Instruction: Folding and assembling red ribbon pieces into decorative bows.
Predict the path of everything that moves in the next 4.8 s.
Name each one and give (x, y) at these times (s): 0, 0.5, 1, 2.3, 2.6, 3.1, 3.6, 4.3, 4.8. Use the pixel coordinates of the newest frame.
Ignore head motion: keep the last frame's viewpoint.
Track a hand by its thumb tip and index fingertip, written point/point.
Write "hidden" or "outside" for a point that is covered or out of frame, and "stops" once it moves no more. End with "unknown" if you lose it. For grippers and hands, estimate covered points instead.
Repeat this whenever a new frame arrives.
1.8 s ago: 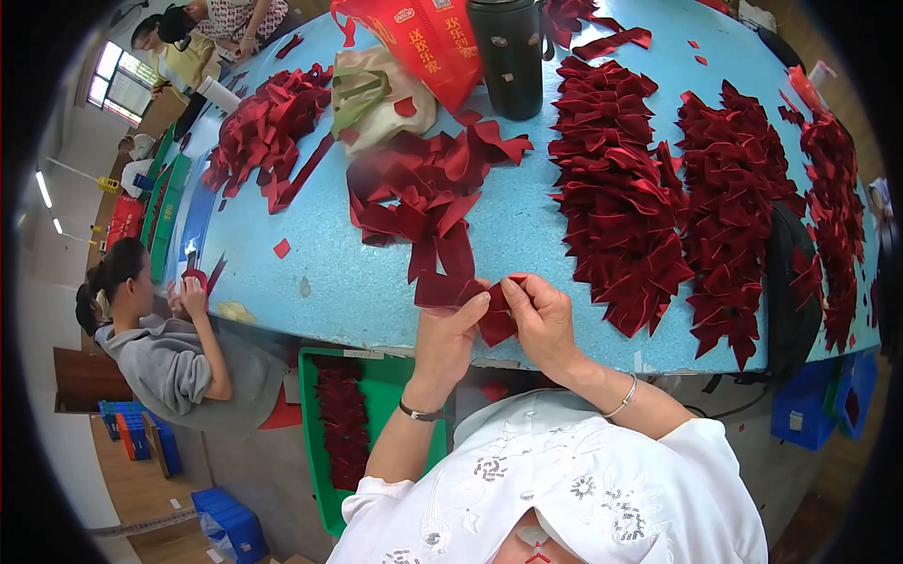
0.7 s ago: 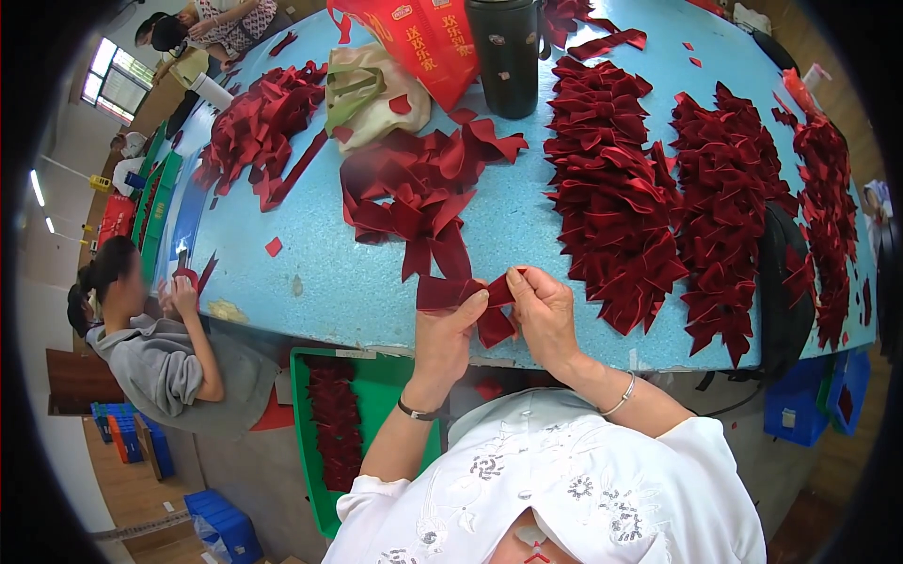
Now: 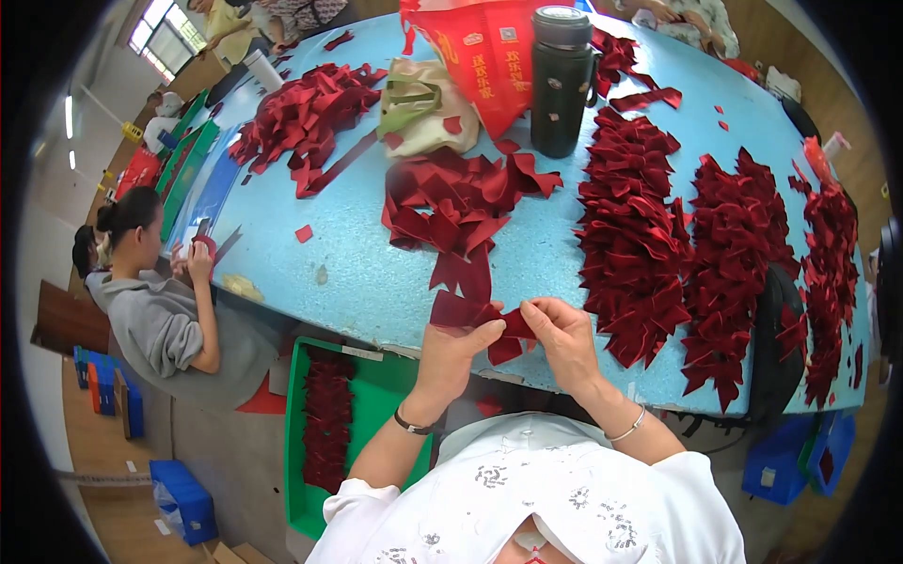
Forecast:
red velvet ribbon bow: (487, 323) (454, 320) (266, 428) (339, 491) (327, 486) hidden hidden hidden hidden
long red velvet ribbon strip: hidden hidden hidden hidden hidden hidden (477, 178) (472, 117) (537, 213)
left hand: (496, 326)/(484, 297) (456, 322)/(455, 300) (276, 433)/(279, 432) (327, 497)/(323, 494) (320, 501)/(320, 505) (283, 346)/(283, 339) (476, 191)/(468, 169) (435, 63)/(442, 67) (530, 175)/(543, 192)
right hand: (528, 306)/(522, 311) (541, 311)/(535, 319) (510, 332)/(507, 338) (504, 335)/(503, 339) (490, 337)/(492, 345) (516, 362)/(520, 362) (568, 354)/(573, 354) (562, 363)/(565, 360) (641, 340)/(630, 342)

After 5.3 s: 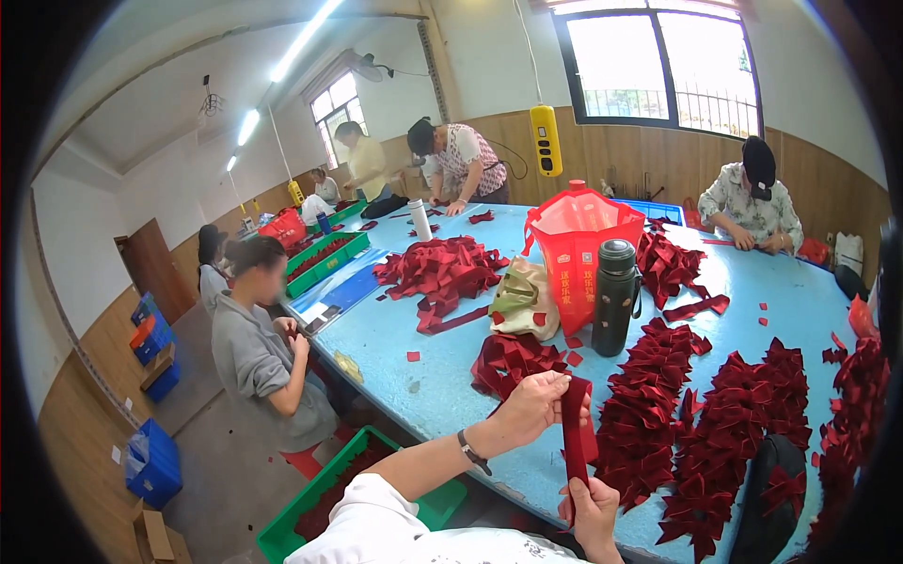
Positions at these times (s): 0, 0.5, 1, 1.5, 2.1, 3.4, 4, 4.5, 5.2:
long red velvet ribbon strip: (574, 430) (508, 398) (557, 487) (544, 462) (550, 450) (569, 491) (570, 479) (577, 453) (564, 492)
left hand: (570, 379)/(580, 392) (514, 328)/(521, 338) (562, 475)/(562, 475) (519, 429)/(521, 430) (514, 411)/(516, 402) (575, 479)/(576, 477) (573, 469)/(573, 468) (551, 455)/(550, 457) (560, 472)/(566, 468)
right hand: (574, 480)/(563, 496) (544, 514)/(542, 517) (573, 487)/(568, 488) (580, 486)/(583, 501) (604, 479)/(603, 495) (592, 467)/(588, 475) (593, 484)/(592, 476) (631, 445)/(621, 468) (571, 481)/(572, 485)

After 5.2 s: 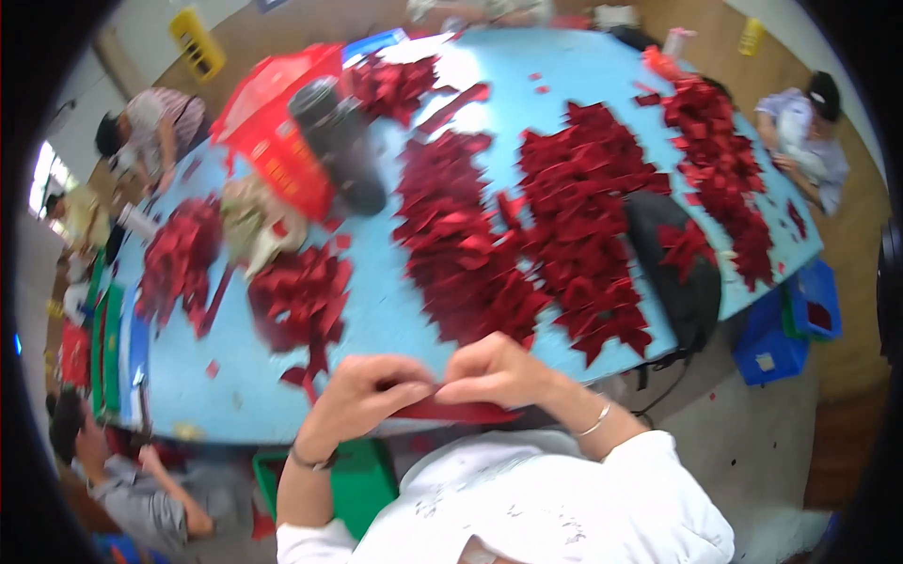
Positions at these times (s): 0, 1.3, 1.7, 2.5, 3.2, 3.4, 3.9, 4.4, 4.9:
long red velvet ribbon strip: (444, 409) (408, 399) (410, 395) (438, 373) (461, 366) (460, 368) (464, 373) (451, 379) (422, 371)
red velvet ribbon bow: (686, 247) (686, 247) (686, 247) (680, 243) (672, 245) (680, 237) (599, 277) (590, 282) (590, 282)
left hand: (420, 394)/(423, 382) (392, 367)/(399, 349) (395, 372)/(408, 352) (425, 357)/(445, 339) (450, 350)/(470, 333) (450, 349)/(469, 333) (453, 358)/(473, 339) (437, 364)/(458, 342) (394, 371)/(412, 330)
right hand: (441, 394)/(446, 392) (419, 422)/(421, 429) (424, 434)/(439, 427) (701, 247)/(692, 219) (695, 255)/(682, 231) (700, 254)/(694, 228) (629, 284)/(620, 257) (636, 275)/(641, 255) (450, 380)/(441, 365)

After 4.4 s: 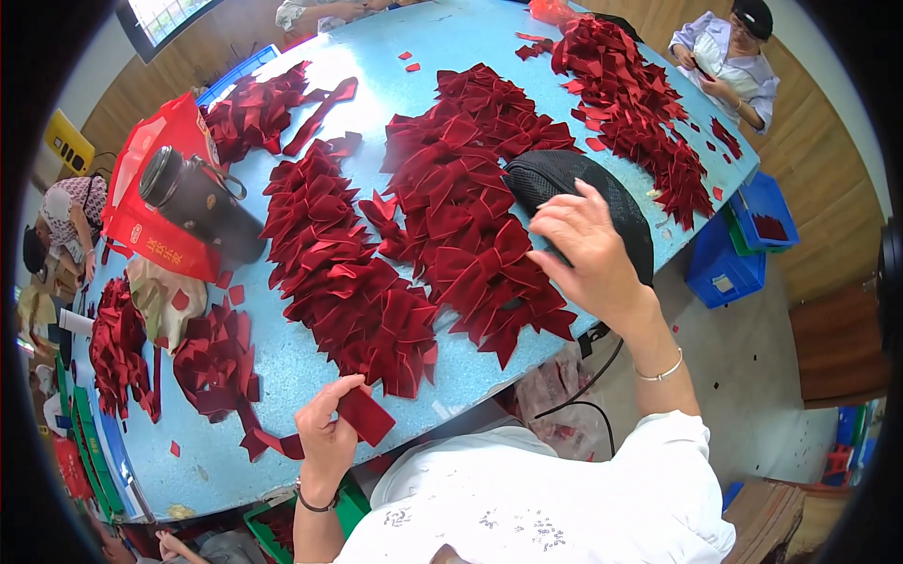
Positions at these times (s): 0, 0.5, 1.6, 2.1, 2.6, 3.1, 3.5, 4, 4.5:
long red velvet ribbon strip: (364, 415) (328, 418) (309, 422) (287, 428) (271, 438) (261, 434) (264, 436) (268, 439) (298, 455)
left hand: (348, 402)/(359, 378) (305, 422)/(304, 383) (284, 409)/(282, 388) (256, 421)/(273, 399) (247, 437)/(267, 414) (221, 413)/(210, 384) (220, 413)/(202, 385) (223, 417)/(208, 393) (262, 432)/(252, 408)
right hand: (535, 258)/(533, 235) (351, 426)/(340, 411) (337, 445)/(332, 448) (334, 441)/(343, 444) (301, 424)/(294, 426) (315, 460)/(291, 436) (324, 472)/(290, 436) (336, 475)/(310, 442) (289, 449)/(279, 430)

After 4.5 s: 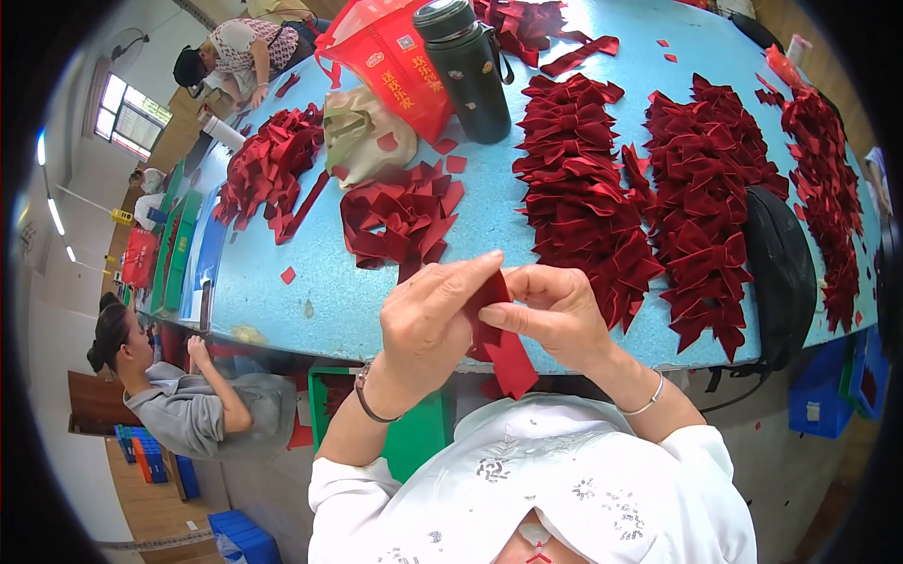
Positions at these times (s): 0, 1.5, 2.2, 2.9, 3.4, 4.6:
long red velvet ribbon strip: (499, 327) (483, 306) (474, 310) (479, 326) (475, 334) (485, 347)
left hand: (468, 287)/(490, 256) (461, 266)/(463, 240) (457, 274)/(455, 239) (455, 303)/(461, 284) (458, 303)/(470, 295) (476, 307)/(487, 310)
right hand: (495, 316)/(490, 294) (484, 308)/(469, 291) (480, 310)/(473, 274) (493, 313)/(490, 308) (483, 326)/(490, 306) (511, 340)/(504, 321)

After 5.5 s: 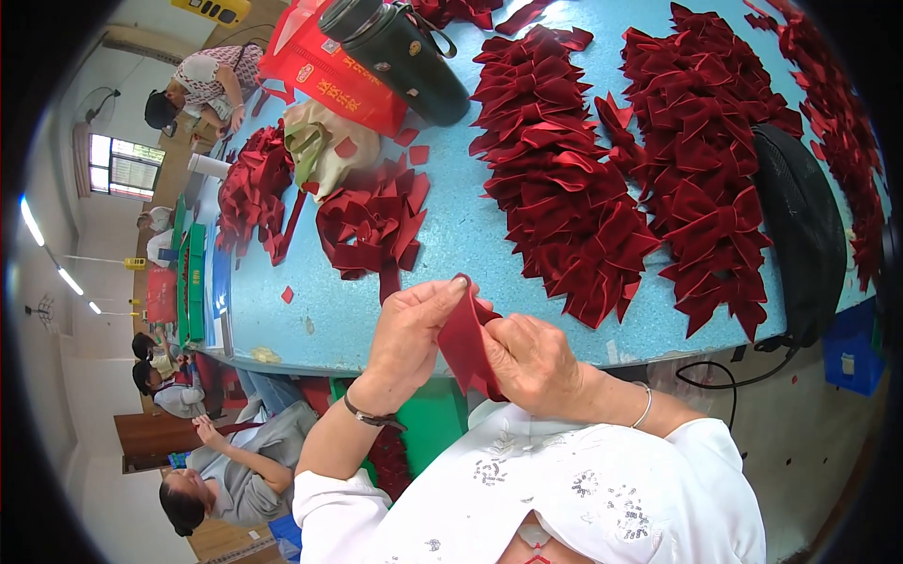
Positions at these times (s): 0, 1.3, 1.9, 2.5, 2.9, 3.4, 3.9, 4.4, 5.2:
long red velvet ribbon strip: (466, 338) (469, 322) (475, 334) (481, 350) (482, 356) (490, 354) (478, 344) (485, 352) (456, 351)
left hand: (455, 282)/(472, 291) (435, 302)/(455, 294) (430, 316)/(445, 295) (437, 320)/(450, 301) (444, 330)/(455, 312) (463, 327)/(469, 310) (435, 322)/(457, 315) (452, 344)/(467, 331) (446, 345)/(463, 339)
right hand: (492, 353)/(477, 328) (482, 305)/(484, 290) (484, 312)/(485, 284) (472, 329)/(465, 321) (471, 329)/(463, 324) (472, 339)/(477, 330) (467, 354)/(462, 328) (474, 353)/(471, 345) (490, 333)/(487, 307)

